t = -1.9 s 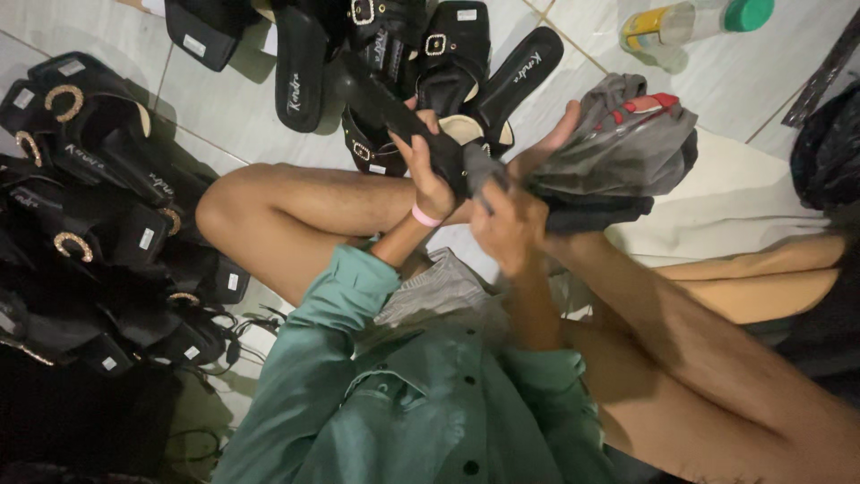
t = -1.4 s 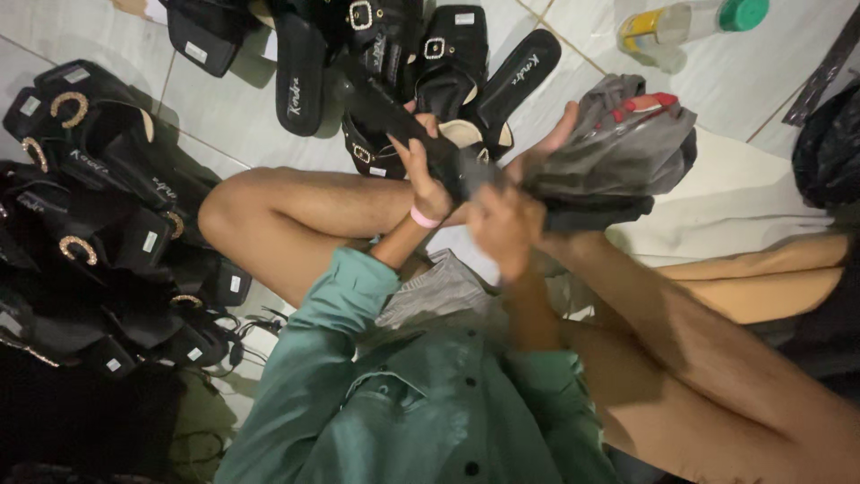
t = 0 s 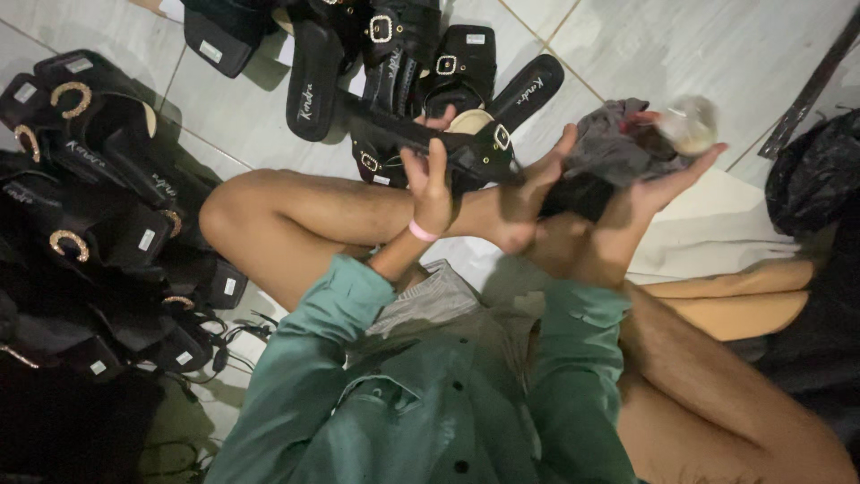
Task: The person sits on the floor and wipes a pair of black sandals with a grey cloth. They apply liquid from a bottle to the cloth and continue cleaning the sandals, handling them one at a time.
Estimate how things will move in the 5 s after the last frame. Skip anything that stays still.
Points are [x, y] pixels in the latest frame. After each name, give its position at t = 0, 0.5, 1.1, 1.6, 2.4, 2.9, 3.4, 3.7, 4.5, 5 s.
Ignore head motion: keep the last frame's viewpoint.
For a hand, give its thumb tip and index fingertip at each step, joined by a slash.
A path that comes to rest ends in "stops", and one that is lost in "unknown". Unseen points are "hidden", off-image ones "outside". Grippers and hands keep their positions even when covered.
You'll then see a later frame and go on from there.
black buckle sandal: [423, 140] [441, 160] [498, 132] [491, 153] [497, 157] [498, 157] [500, 161] [499, 155] [498, 159] [490, 162]
grey cloth with red print: [615, 151] [617, 149] [633, 138] [613, 175] stops
clear bottle with green cap: [688, 125] [666, 97] [663, 78] [655, 90] stops
left hand: [433, 142]/[420, 114] [460, 244]/[459, 204] [468, 195]/[477, 132] [492, 200]/[498, 155] [484, 208]/[494, 166] [487, 209]/[496, 166] [487, 210]/[502, 165] [494, 208]/[500, 174] [486, 210]/[498, 164] [484, 207]/[495, 158]
right hand: [721, 153]/[661, 127] [737, 123]/[753, 128] [672, 104]/[697, 93] [506, 236]/[513, 234] [514, 209]/[509, 191] [500, 206]/[506, 179] [507, 231]/[515, 206] [494, 195]/[503, 168] [512, 216]/[522, 200] [506, 222]/[514, 211]

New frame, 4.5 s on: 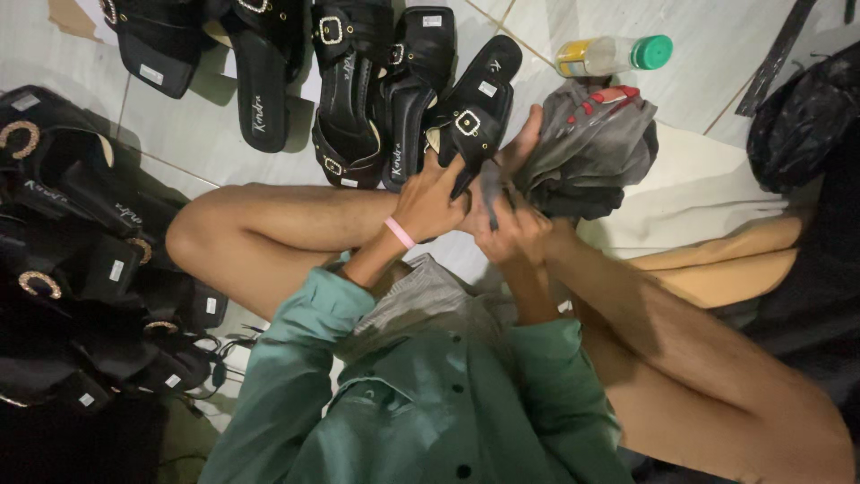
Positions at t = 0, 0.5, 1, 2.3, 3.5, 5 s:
grey cloth with red print: [587, 145] [584, 148] [585, 149] [576, 142] [580, 142] [782, 344]
left hand: [459, 198]/[466, 150] [456, 195]/[461, 145] [456, 197]/[462, 143] [464, 193]/[438, 181] [438, 161]/[424, 134] [446, 159]/[437, 113]
right hand: [483, 201]/[491, 183] [480, 208]/[487, 196] [473, 195]/[477, 185] [491, 192]/[494, 172] [512, 168]/[517, 157] [602, 256]/[614, 245]

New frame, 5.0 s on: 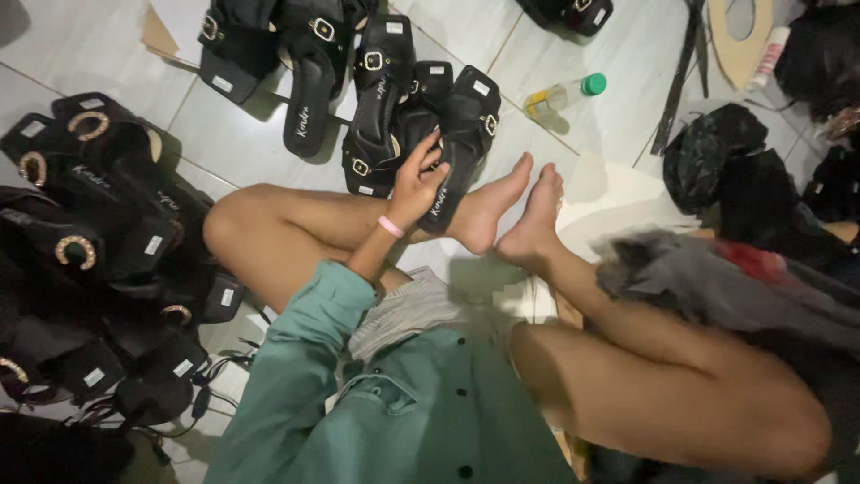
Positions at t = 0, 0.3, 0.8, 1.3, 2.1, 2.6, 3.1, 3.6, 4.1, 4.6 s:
black buckle sandal: [457, 148] [439, 122] [399, 98] [458, 93] [318, 94] [337, 69] [312, 106] [427, 132] [439, 102] [457, 100]
grey cloth with red print: [726, 285] [805, 288] [721, 242] [679, 250] [648, 205] [575, 138] [606, 152] [697, 109] [574, 150] [596, 147]
left hand: [445, 169]/[438, 134] [427, 139]/[413, 107] [394, 123]/[371, 94] [441, 118]/[432, 84] [319, 114]/[299, 88] [283, 110]/[249, 85] [234, 71]/[210, 61] [398, 188]/[381, 188] [432, 157]/[405, 143] [521, 176]/[511, 147]
right hand: [579, 237]/[587, 230] [578, 253]/[591, 238] [806, 188]/[843, 176] [617, 241]/[598, 221] [683, 196]/[673, 164] [572, 279]/[554, 257] [659, 210]/[634, 191] [691, 217]/[664, 200] [587, 124]/[584, 119] [600, 78]/[636, 55]

